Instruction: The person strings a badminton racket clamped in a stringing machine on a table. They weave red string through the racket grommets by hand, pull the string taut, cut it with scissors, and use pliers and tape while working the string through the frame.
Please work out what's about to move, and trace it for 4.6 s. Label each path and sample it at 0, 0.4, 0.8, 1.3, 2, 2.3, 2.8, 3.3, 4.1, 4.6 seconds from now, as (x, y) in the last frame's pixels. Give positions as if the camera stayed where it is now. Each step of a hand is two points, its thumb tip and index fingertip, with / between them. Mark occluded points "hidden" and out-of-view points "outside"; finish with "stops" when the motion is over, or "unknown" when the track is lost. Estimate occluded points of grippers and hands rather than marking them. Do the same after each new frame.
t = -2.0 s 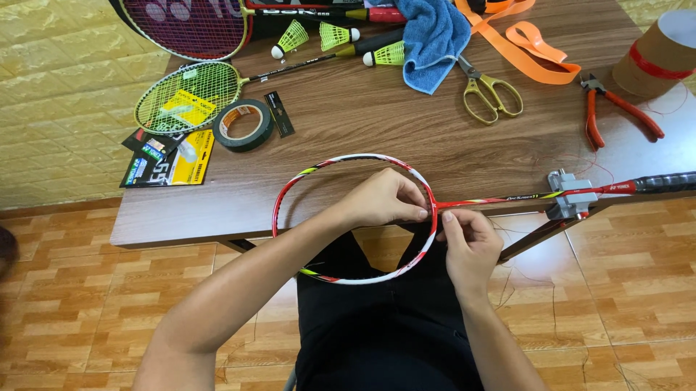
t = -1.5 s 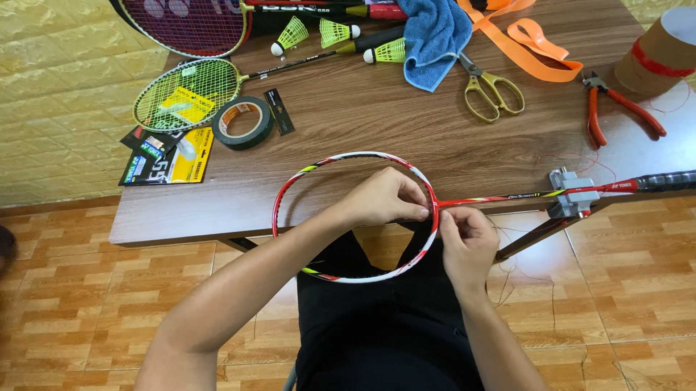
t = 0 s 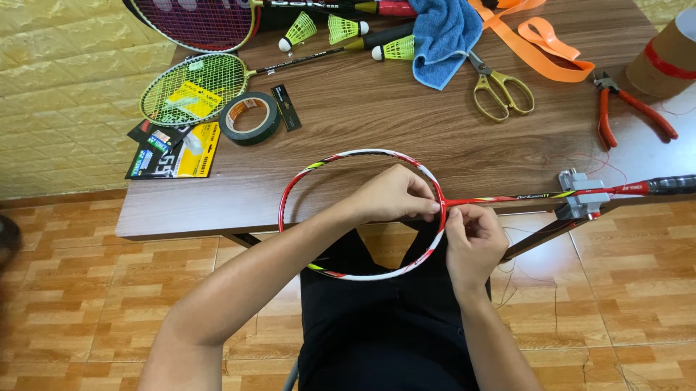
thin red racket string: (447, 209) (446, 208) (444, 209) (444, 210) (444, 209) (445, 208) (444, 209) (445, 209) (324, 205) (281, 224)
left hand: (437, 209)/(432, 213) (436, 206)/(432, 212) (434, 207)/(431, 212) (434, 207)/(430, 212) (434, 208)/(430, 212) (434, 208)/(431, 212) (434, 207)/(432, 212) (430, 209)/(433, 212) (316, 208)/(317, 202) (275, 227)/(275, 221)
right hand: (456, 208)/(457, 210) (455, 209)/(454, 211) (453, 211)/(450, 213) (454, 210)/(452, 213) (455, 209)/(453, 212) (457, 208)/(453, 210) (453, 208)/(449, 210) (455, 210)/(448, 212) (388, 216)/(395, 187) (302, 242)/(298, 210)

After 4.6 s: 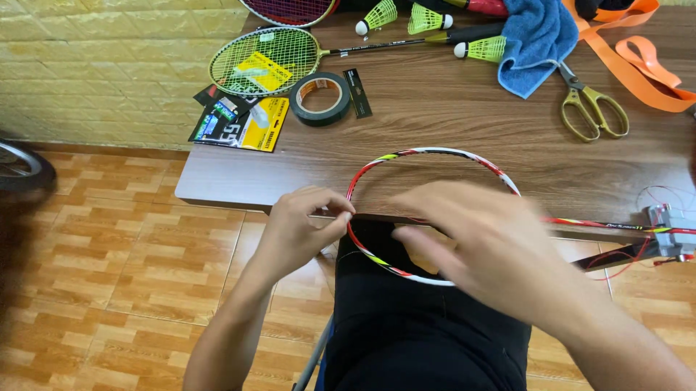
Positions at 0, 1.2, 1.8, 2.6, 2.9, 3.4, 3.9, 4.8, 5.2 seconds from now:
thin red racket string: (353, 214) (353, 211) (353, 210) (352, 211) (349, 211) (316, 216) (295, 235) (432, 219) (431, 220)
left hand: (348, 216)/(348, 209) (347, 216)/(351, 207) (347, 214)/(352, 206) (347, 214)/(352, 206) (345, 210)/(351, 205) (283, 197)/(292, 199) (272, 236)/(269, 236) (90, 295)/(89, 296) (315, 220)/(312, 201)
right hand: (405, 239)/(402, 204) (363, 208)/(367, 207) (362, 211)/(364, 209) (359, 209)/(363, 207) (357, 215)/(358, 209) (432, 237)/(439, 215) (535, 260)/(538, 248) outside unknown

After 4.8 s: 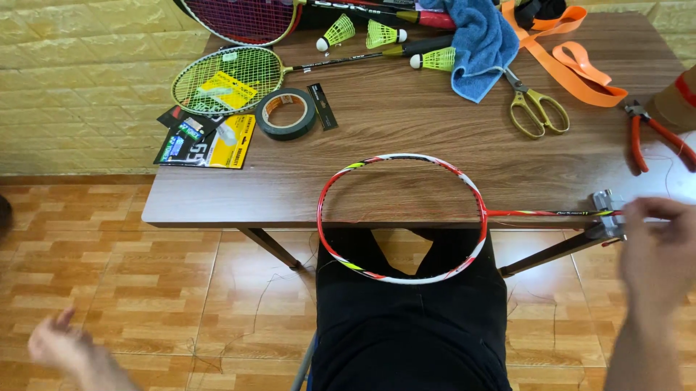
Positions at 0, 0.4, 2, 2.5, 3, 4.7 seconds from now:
left hand: (53, 324)/(52, 325) (290, 226)/(286, 207) (54, 347)/(55, 345) (275, 239)/(270, 220) (304, 240)/(294, 226) unknown

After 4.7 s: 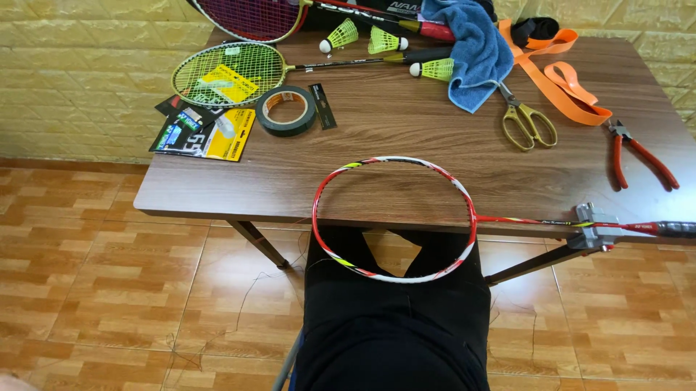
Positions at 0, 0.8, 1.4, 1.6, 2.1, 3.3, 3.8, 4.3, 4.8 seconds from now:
cardboard tube spool wound with red string: hidden (614, 72) (588, 103) stops
thin red racket string: hidden (394, 220) (327, 218) (335, 229) (337, 251) (344, 211) stops

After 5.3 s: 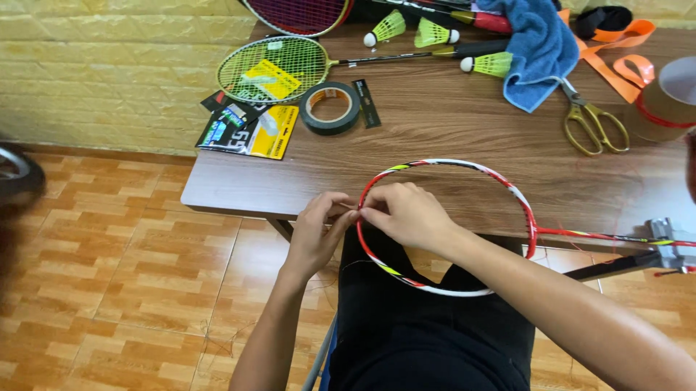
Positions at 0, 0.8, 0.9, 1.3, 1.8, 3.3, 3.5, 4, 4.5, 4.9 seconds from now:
thin red racket string: (359, 211) (496, 191) (521, 198) (527, 218) stops
left hand: (355, 213)/(350, 200) (469, 201)/(481, 195) (486, 207)/(492, 204) (510, 223)/(505, 223) stops
right hand: (364, 214)/(368, 212) (501, 199)/(498, 196) (525, 202)/(525, 197) (532, 216)/(530, 215) stops

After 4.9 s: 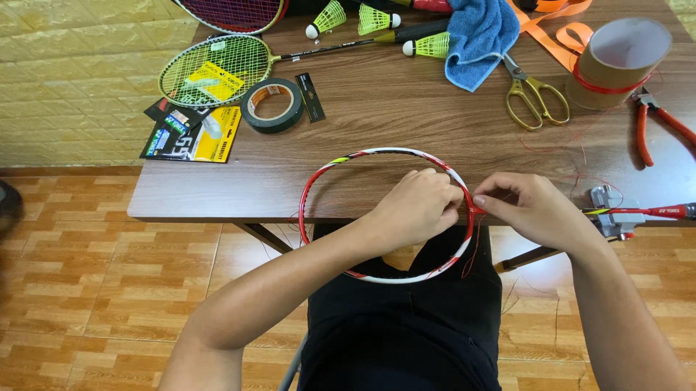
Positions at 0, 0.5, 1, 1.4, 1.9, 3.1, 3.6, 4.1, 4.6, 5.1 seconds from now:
thin red racket string: (472, 201) (471, 201) (472, 200) (473, 202) (474, 202) (487, 193) (477, 184) (483, 184) (477, 190) (475, 197)
left hand: (452, 211)/(451, 209) (453, 209)/(454, 206) (453, 210)/(453, 209) (458, 206)/(461, 204) (462, 207)/(457, 194) (456, 208)/(452, 193) (452, 209)/(448, 206) (475, 191)/(468, 186) (475, 196)/(465, 193) (457, 197)/(454, 197)
right hand: (477, 202)/(475, 199) (478, 202)/(476, 198) (478, 202)/(476, 199) (481, 202)/(475, 201) (482, 204)/(478, 204) (519, 172)/(509, 177) (486, 176)/(481, 178) (486, 183)/(489, 179) (486, 190)/(478, 187) (487, 198)/(483, 192)

